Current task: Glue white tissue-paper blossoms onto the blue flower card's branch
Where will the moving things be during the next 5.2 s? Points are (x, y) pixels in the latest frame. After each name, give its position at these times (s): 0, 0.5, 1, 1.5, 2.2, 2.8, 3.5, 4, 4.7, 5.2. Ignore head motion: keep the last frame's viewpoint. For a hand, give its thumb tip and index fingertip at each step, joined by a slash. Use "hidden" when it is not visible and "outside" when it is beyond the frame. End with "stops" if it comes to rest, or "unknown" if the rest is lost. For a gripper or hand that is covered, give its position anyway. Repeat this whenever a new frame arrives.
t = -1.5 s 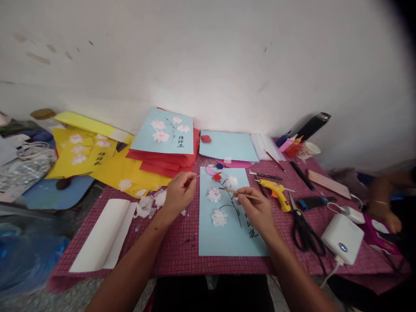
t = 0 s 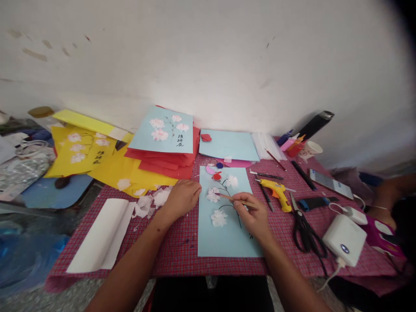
wooden paintbrush: (235, 199) (236, 200) (236, 202) (238, 199) (238, 195) (235, 197) (236, 197) (232, 201) (241, 176) (229, 166)
right hand: (236, 201)/(233, 201) (236, 202)/(233, 202) (237, 204)/(233, 204) (237, 201)/(233, 200) (236, 196)/(234, 195) (234, 198)/(232, 198) (236, 200)/(233, 199) (232, 205)/(228, 202) (240, 178)/(238, 178) (231, 166)/(230, 167)

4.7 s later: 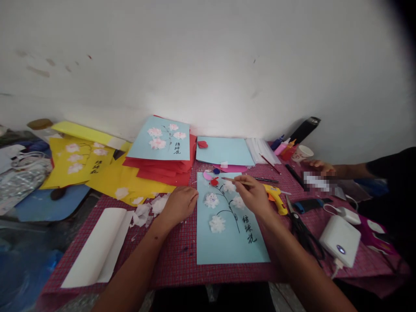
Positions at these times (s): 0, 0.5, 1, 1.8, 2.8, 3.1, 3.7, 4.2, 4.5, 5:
wooden paintbrush: (237, 181) (225, 171) (233, 174) (243, 229) (239, 223) (239, 225) (242, 228) (246, 235) (240, 235) (238, 236)
left hand: (197, 195)/(197, 200) (198, 197)/(198, 202) (198, 198)/(198, 202) (198, 204)/(197, 204) stops
right hand: (235, 183)/(234, 183) (227, 172)/(226, 172) (233, 172)/(233, 171) (245, 229)/(242, 228) (240, 222)/(237, 223) (239, 226)/(236, 227) (243, 229)/(240, 227) (247, 237)/(243, 233) (241, 239)/(236, 233) (239, 240)/(234, 236)

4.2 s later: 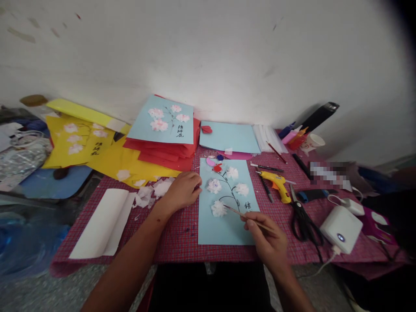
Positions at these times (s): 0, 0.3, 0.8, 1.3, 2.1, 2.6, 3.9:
wooden paintbrush: (248, 220) (242, 220) (240, 221) (237, 221) (238, 231) (247, 230) (248, 218)
right hand: (249, 221)/(245, 218) (243, 223)/(238, 218) (241, 225)/(236, 220) (239, 225)/(233, 221) (239, 234)/(233, 230) (249, 234)/(243, 228) (245, 219)/(240, 217)

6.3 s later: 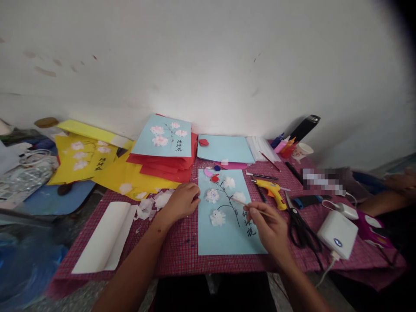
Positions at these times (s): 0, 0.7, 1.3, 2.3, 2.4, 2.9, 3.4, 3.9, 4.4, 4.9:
wooden paintbrush: (252, 209) (243, 225) (241, 225) (241, 231) (241, 231) (244, 232) (245, 232) (245, 237) (240, 237) (241, 242)
right hand: (252, 210)/(249, 207) (243, 228)/(238, 225) (240, 228)/(236, 225) (241, 235)/(236, 231) (241, 235)/(236, 230) (244, 237)/(240, 232) (244, 236)/(240, 231) (246, 241)/(241, 235) (242, 242)/(236, 236) (244, 247)/(238, 242)

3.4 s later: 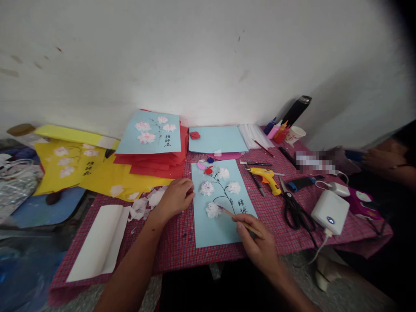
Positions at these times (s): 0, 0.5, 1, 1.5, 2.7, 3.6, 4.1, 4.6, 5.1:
wooden paintbrush: (240, 221) (240, 226) (234, 227) (236, 232) (242, 230) (243, 229) (245, 226) (234, 172) (217, 160)
right hand: (239, 225)/(235, 221) (241, 230)/(236, 225) (237, 231)/(231, 227) (239, 237)/(233, 232) (244, 235)/(238, 231) (245, 234)/(238, 230) (247, 232)/(242, 226) (233, 173)/(231, 173) (219, 159)/(218, 160)

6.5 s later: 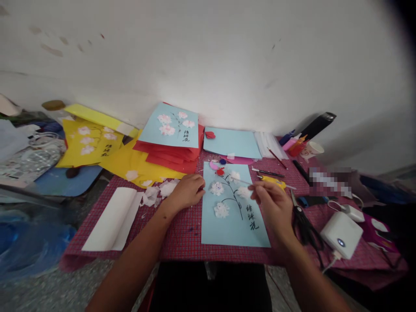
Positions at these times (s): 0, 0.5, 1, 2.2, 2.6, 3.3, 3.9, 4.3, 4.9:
wooden paintbrush: (255, 187) (238, 230) (237, 229) (245, 235) (246, 236) (242, 229) stops
right hand: (258, 187)/(254, 186) (238, 235)/(233, 229) (237, 234)/(232, 229) (246, 240)/(241, 235) (248, 240)/(242, 237) (244, 234)/(238, 228) (243, 233)/(238, 227) stops

